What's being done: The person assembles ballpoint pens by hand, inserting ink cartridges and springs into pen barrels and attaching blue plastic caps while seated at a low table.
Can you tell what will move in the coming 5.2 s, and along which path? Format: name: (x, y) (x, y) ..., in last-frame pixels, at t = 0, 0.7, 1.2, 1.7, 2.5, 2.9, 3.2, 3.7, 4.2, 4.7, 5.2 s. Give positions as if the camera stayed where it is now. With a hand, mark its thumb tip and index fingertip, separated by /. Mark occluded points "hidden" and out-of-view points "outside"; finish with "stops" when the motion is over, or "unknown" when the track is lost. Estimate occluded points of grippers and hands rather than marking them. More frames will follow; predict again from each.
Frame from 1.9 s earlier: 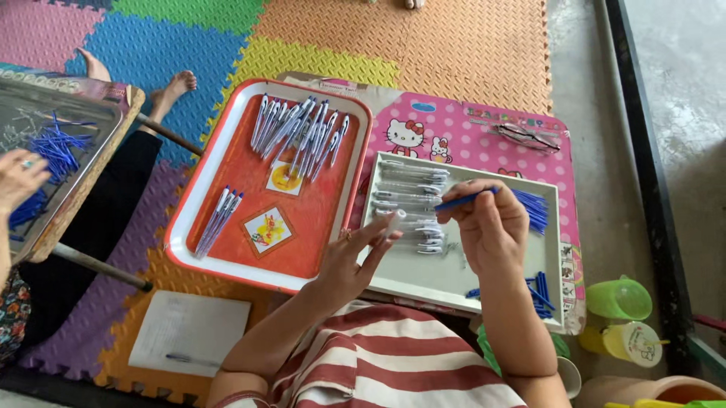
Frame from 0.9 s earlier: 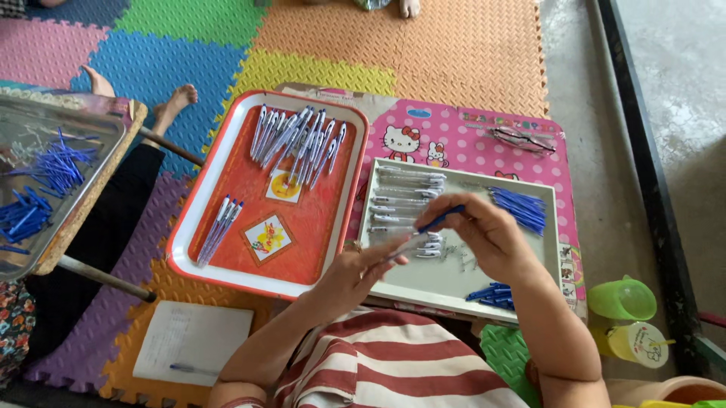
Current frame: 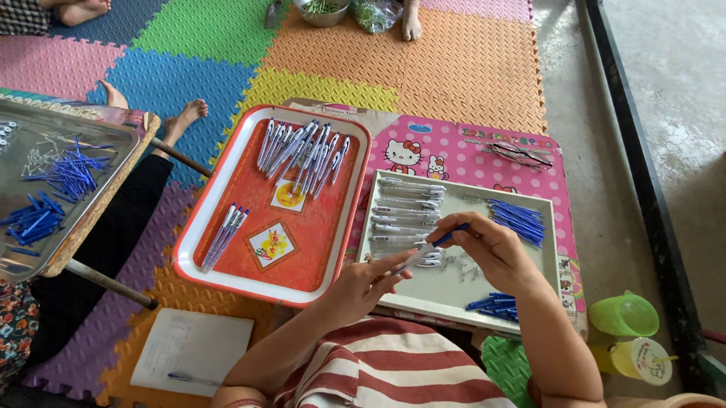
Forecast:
clear pen barrel with white clip: (412, 258) (428, 241) (429, 237) (427, 243) (436, 245) (442, 230) (437, 236) (425, 250) (424, 263) (431, 267) (422, 284)
blue plastic pen plunger: (449, 235) (454, 210) (449, 214) (453, 218) (459, 224) (458, 213) (451, 221) (443, 238) (442, 251) (446, 255) (444, 277)
left hand: (396, 278)/(414, 254) (412, 271)/(424, 238) (413, 270)/(424, 237) (412, 276)/(426, 241) (417, 280)/(434, 245) (430, 267)/(437, 230) (421, 266)/(428, 235) (409, 268)/(414, 249) (413, 281)/(421, 266) (412, 286)/(421, 270) (409, 294)/(419, 275)
right hand: (459, 234)/(439, 225) (447, 210)/(433, 220) (455, 219)/(435, 198) (461, 230)/(438, 216) (461, 224)/(462, 218) (431, 243)/(456, 193) (417, 245)/(435, 201) (446, 236)/(408, 226) (440, 259)/(412, 243) (419, 278)/(419, 243) (448, 272)/(421, 274)

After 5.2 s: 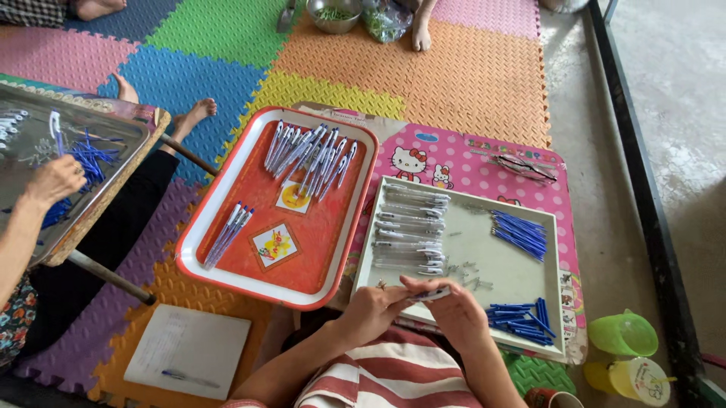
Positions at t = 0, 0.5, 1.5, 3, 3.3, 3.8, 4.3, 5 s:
clear pen barrel with white clip: (425, 296) (433, 291) (229, 225) (211, 232) stops
thin blue ink cartridge: hidden hidden hidden hidden hidden hidden (524, 240) (528, 257)
left hand: (411, 305)/(422, 287) (416, 308)/(423, 294) (244, 240)/(228, 229) (390, 249)/(397, 242) (434, 278)/(464, 262) (455, 238)/(456, 230) (466, 235)/(471, 235) (116, 258)/(116, 254)
right hand: (451, 285)/(424, 286) (421, 296)/(422, 271) (503, 297)/(504, 266) (547, 302)/(544, 283) (536, 298)/(534, 281) (528, 263)/(524, 253) (519, 245)/(522, 242) (574, 278)/(579, 278)

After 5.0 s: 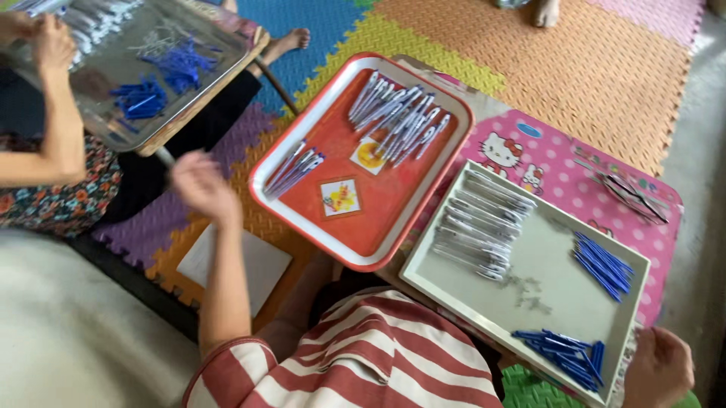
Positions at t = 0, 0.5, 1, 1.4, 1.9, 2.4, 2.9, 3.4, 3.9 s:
thin blue ink cartridge: (599, 293) (600, 310) (595, 316) (548, 312) (534, 298) (595, 298) (590, 327) (560, 312) (563, 315)
small metal spring: hidden hidden hidden (476, 271) (491, 279) (503, 283) (513, 287) (521, 290) (524, 291)
left hand: (202, 167)/(203, 162) (227, 163)/(227, 156) (487, 289)/(490, 281) (475, 277)/(475, 265) (488, 280)/(490, 275) (491, 245)/(499, 237) (479, 255)/(480, 257) (448, 210)/(448, 197) (453, 222)/(453, 205)
right hand: (645, 332)/(651, 334) (596, 325)/(604, 317) (615, 336)/(601, 314) (562, 321)/(550, 315) (534, 298)/(524, 291) (601, 308)/(599, 301) (597, 335)/(596, 322) (572, 323)/(567, 311) (576, 327)/(571, 315)

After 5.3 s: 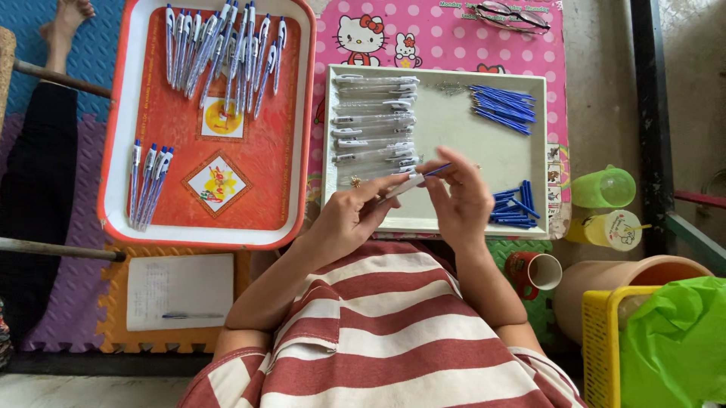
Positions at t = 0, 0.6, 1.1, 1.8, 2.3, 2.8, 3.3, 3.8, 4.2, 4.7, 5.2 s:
clear pen barrel with white clip: (396, 190) (379, 163) (383, 178) (391, 194) (379, 179) (375, 195) (373, 197) (328, 187) (327, 196) (377, 211) (380, 211)
blue plastic pen plunger: hidden (483, 201) (491, 193) (415, 196) (431, 183) (396, 197) (393, 204) (353, 187) (362, 195) (451, 183) (424, 186)
left hand: (394, 202)/(411, 176) (374, 182)/(378, 160) (384, 193)/(394, 173) (408, 206)/(406, 199) (397, 194)/(397, 187) (397, 205)/(394, 202) (384, 208)/(384, 204) (343, 194)/(344, 192) (352, 205)/(354, 195) (383, 220)/(393, 209) (387, 222)/(396, 207)
right hand: (428, 178)/(441, 148) (474, 202)/(468, 187) (487, 196)/(484, 187) (432, 193)/(438, 186) (418, 196)/(407, 192) (407, 209)/(402, 197) (402, 208)/(395, 200) (424, 216)/(427, 254) (434, 220)/(433, 213) (473, 180)/(455, 177) (436, 179)/(422, 176)

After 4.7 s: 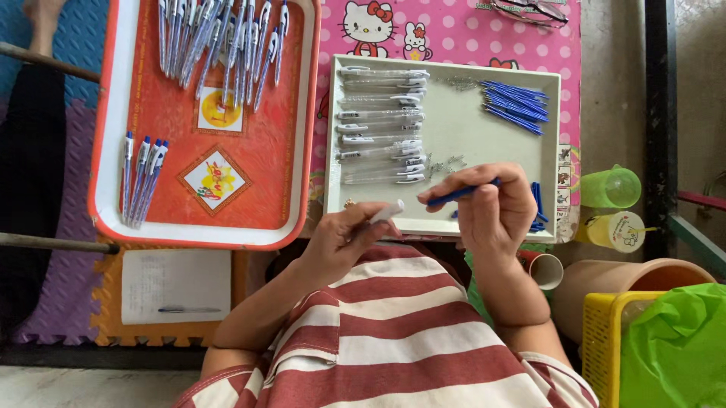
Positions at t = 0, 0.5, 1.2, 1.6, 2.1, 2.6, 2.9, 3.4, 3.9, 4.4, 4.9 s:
clear pen barrel with white clip: (381, 215) (385, 216) (396, 218) (396, 212) (401, 204) (403, 210) (405, 216) (407, 213) (399, 219) (399, 213) (349, 176)
blue plastic pen plunger: (463, 192) (433, 194) (437, 186) (430, 186) (422, 187) (426, 194) (431, 201) (429, 196) (423, 205) (421, 195) hidden
left hand: (388, 225)/(398, 214) (392, 228)/(402, 212) (400, 232)/(413, 208) (397, 227)/(407, 215) (396, 223)/(407, 211) (392, 225)/(398, 220) (396, 229)/(402, 226) (398, 226)/(404, 229) (390, 230)/(397, 223) (395, 227)/(407, 209) (339, 192)/(345, 172)
right hand: (487, 191)/(466, 185) (447, 188)/(432, 183) (427, 192)/(413, 189) (421, 208)/(407, 175) (384, 213)/(407, 150) (446, 191)/(393, 170) (436, 197)/(389, 176) (390, 224)/(405, 170) (429, 200)/(382, 204) (402, 216)/(386, 186) (414, 207)/(429, 167)

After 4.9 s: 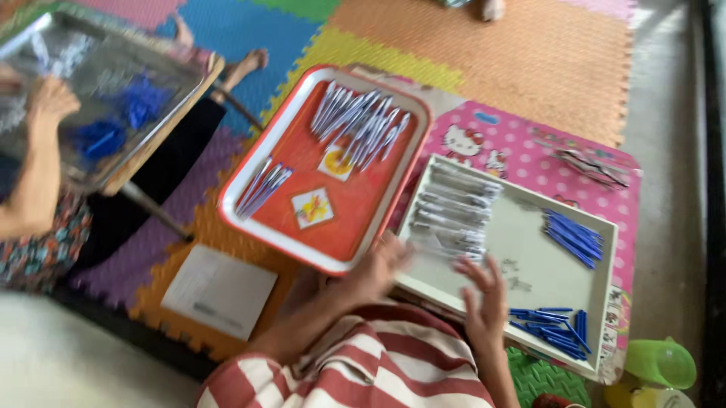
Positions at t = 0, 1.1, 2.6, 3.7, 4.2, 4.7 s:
clear pen barrel with white clip: (420, 244) (286, 183) (280, 198) stops
thin blue ink cartridge: hidden hidden (575, 244) (544, 266) (544, 267) (509, 256)
small metal spring: hidden hidden hidden (473, 236) (477, 238) (478, 254)
left hand: (405, 254)/(415, 241) (271, 189)/(261, 170) (520, 208)/(525, 212) (469, 245)/(467, 224) (471, 242)/(471, 225) (478, 256)/(486, 248)
right hand: (467, 288)/(488, 258) (481, 293)/(488, 276) (575, 251)/(576, 249) (556, 272)/(544, 265) (550, 272)/(541, 266) (508, 254)/(494, 250)

